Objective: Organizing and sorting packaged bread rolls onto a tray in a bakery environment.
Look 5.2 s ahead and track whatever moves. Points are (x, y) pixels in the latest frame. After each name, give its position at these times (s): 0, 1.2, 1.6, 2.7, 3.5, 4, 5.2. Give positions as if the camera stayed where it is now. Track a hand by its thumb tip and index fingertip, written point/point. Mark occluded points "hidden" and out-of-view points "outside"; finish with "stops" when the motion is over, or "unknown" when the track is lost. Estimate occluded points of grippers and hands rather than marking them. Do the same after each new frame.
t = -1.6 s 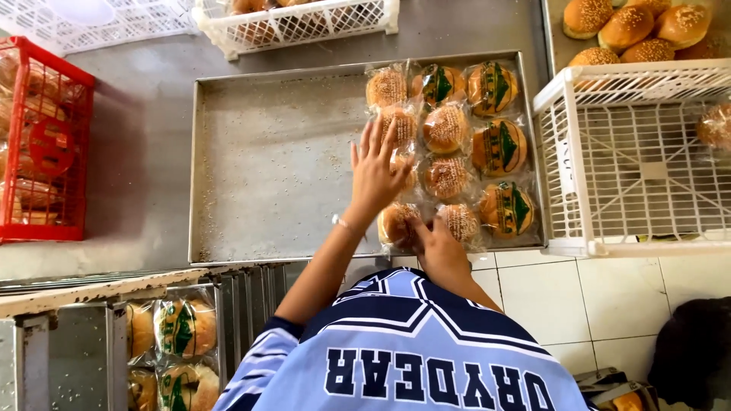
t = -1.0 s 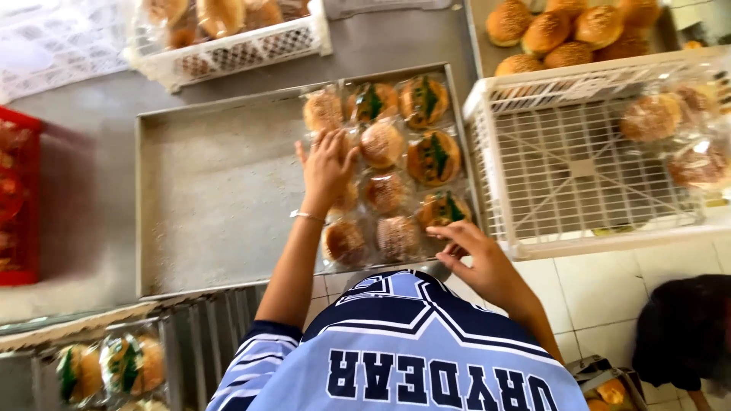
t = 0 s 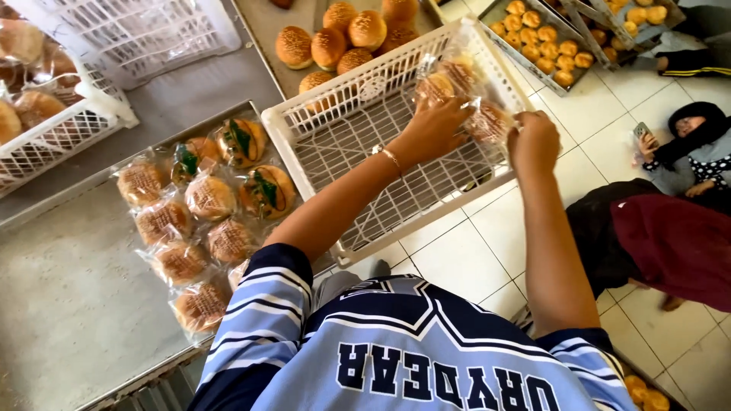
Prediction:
wrapped sesame bun: (489, 122) (500, 119) (501, 100) (194, 237) (128, 205) (129, 209) (113, 212)
left hand: (464, 137)/(471, 110) (461, 141)/(457, 118) (463, 103)/(462, 88) (140, 229)/(159, 222) (142, 220)/(114, 211) (161, 222)/(135, 202) (437, 114)/(435, 102)
right hand: (514, 131)/(516, 119) (538, 126)/(537, 122) (549, 119)/(546, 117) (234, 240)/(236, 240) (160, 224)/(139, 203) (148, 253)/(126, 233) (477, 113)/(482, 102)

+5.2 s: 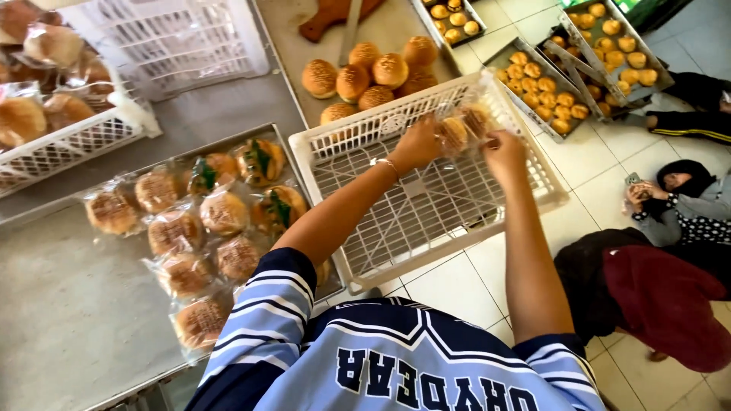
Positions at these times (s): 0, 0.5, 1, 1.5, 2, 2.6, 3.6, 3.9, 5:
wrapped sesame bun: (453, 134) (454, 131) (450, 114) (354, 176) (218, 262) (160, 253) (130, 255) (131, 267) (131, 267)
wrapped sesame bun: (475, 119) (475, 119) (475, 119) (475, 119) (475, 119) (475, 119) (475, 119) (475, 119) (464, 135)
left hand: (443, 145)/(442, 134) (444, 138)/(440, 126) (414, 109)/(406, 86) (310, 180)/(323, 162) (206, 275)/(207, 254) (149, 256)/(166, 253) (157, 235)/(124, 227) (234, 172)/(201, 147) (462, 99)/(465, 98)
right hand: (481, 148)/(486, 138) (465, 147)/(470, 146) (474, 131)/(481, 128) (396, 190)/(403, 188) (248, 269)/(251, 244) (188, 265)/(180, 241) (263, 246)/(246, 239) (376, 214)/(368, 200) (487, 145)/(487, 141)

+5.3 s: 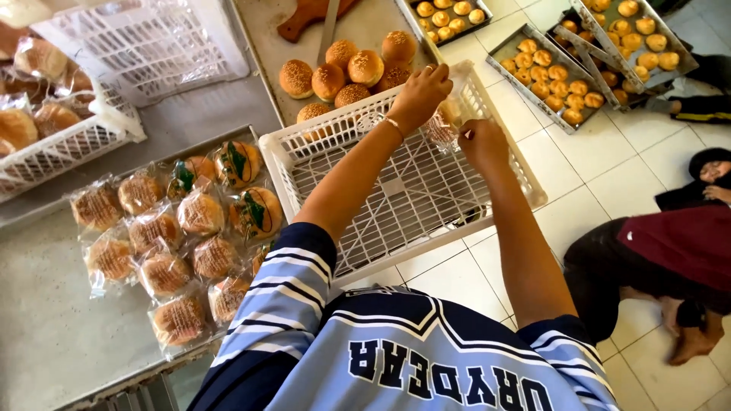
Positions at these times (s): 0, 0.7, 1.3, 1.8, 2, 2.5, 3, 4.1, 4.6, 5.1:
white plastic crate: (400, 177) (400, 177) (400, 177) (400, 177) (400, 177) (400, 177) (400, 177) (408, 169) (420, 177) (347, 129)
wrapped sesame bun: (444, 123) (370, 181) (182, 289) (122, 320) (129, 312) (97, 325) stops
left hand: (433, 94)/(440, 88) (354, 153)/(363, 145) (174, 298)/(172, 268) (139, 307)/(142, 297) (147, 299)/(142, 292) (122, 305)/(112, 295) (115, 309)/(107, 301) (321, 274)/(304, 235) (314, 287)/(297, 249) (225, 268)/(228, 255)
right hand: (464, 137)/(462, 135) (408, 176)/(414, 179) (242, 293)/(246, 289) (186, 310)/(192, 300) (190, 307)/(192, 295) (201, 311)/(203, 293) (465, 264)/(468, 271) (392, 255)/(389, 261) (392, 287)/(389, 269) (374, 267)/(372, 215)

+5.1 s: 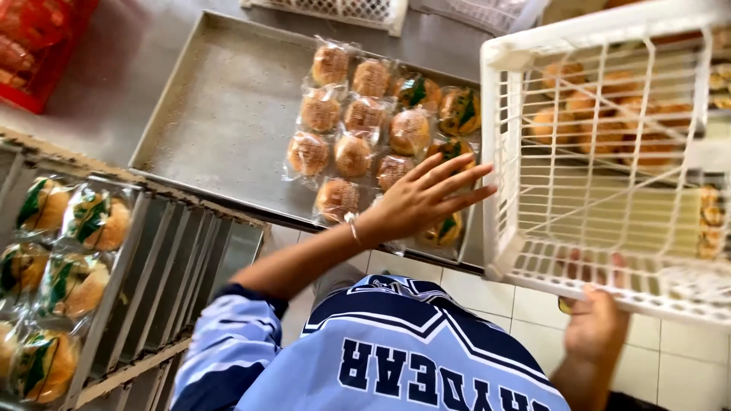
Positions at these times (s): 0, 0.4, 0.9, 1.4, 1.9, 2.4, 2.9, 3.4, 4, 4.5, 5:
white plastic crate: (611, 160) (448, 61) outside outside outside outside outside stops
red plastic crate of wrapped buns: (37, 48) (37, 48) (37, 48) (37, 48) (37, 48) (37, 48) (37, 48) outside (33, 45) (53, 41) (62, 42)
wrapped sesame bun: hidden hidden hidden outside outside outside outside outside (31, 44) (44, 44) (46, 45)
wrapped sesame bun: hidden hidden hidden outside outside outside outside outside (28, 93) (49, 98) (60, 104)
left hand: (452, 194)/(491, 191) (343, 131)/(354, 123) outside outside outside outside outside (64, 53)/(58, 50) (139, 81)/(118, 65) (158, 94)/(139, 72) (150, 91)/(116, 59)
right hand: (585, 294)/(612, 252) (501, 146)/(503, 151) (319, 60)/(326, 39) (409, 174)/(416, 159) (452, 227)/(461, 211) unknown

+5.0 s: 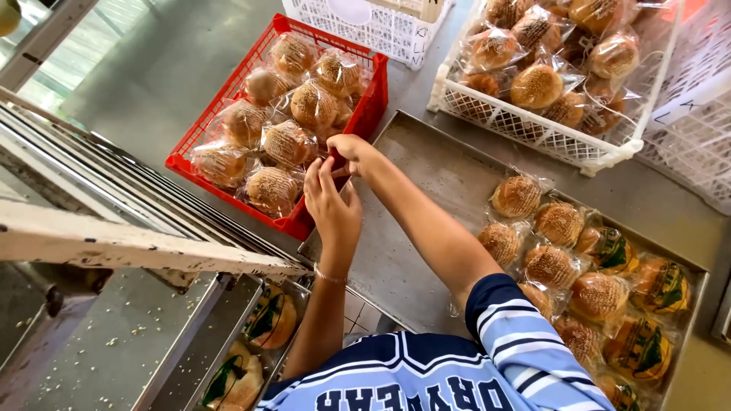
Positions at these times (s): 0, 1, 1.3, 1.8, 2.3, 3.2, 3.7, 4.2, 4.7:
red plastic crate of wrapped buns: (283, 123) (461, 143) (634, 266) outside outside outside outside stops
wrapped sesame bun: (288, 144) (494, 199) (698, 355) outside outside outside outside (610, 352) (460, 329)
wrapped sesame bun: (271, 190) (473, 271) outside outside outside outside stops
left hand: (350, 187)/(334, 157) (426, 337)/(414, 355) (533, 360)/(534, 280) outside outside outside outside (587, 306)/(589, 279) (453, 327)/(451, 303)
right hand: (329, 147)/(334, 149) (547, 198)/(537, 197) outside outside outside outside outside (547, 340)/(558, 321) (466, 331)/(482, 315)

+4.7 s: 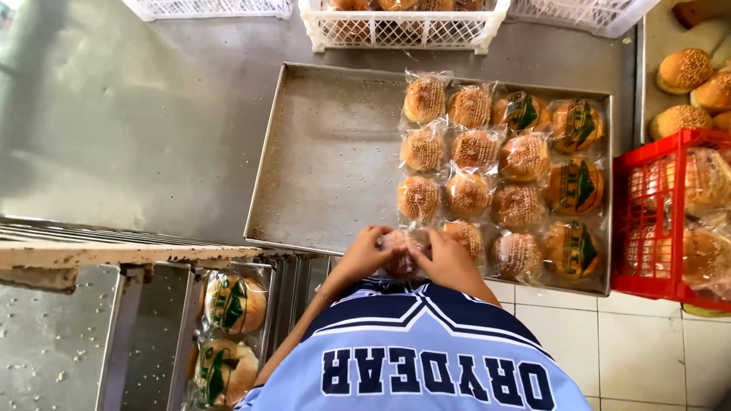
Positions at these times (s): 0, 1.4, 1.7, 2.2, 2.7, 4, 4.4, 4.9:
wrapped sesame bun: (702, 257) (702, 257) (702, 257) (676, 250) (694, 251) (371, 119) (380, 109) (379, 109)
left hand: (400, 253)/(394, 234) (412, 208)/(409, 191) (541, 218)/(550, 197) (637, 266)/(670, 222) (643, 264)/(694, 226) (369, 125)/(346, 104) (380, 115)/(363, 96) (412, 106)/(387, 77)
right hand: (411, 251)/(424, 233) (420, 258)/(423, 238) (590, 273)/(595, 255) (678, 262)/(685, 249) (657, 253)/(665, 247) (388, 134)/(402, 104) (403, 122)/(410, 105) (421, 141)/(425, 112)

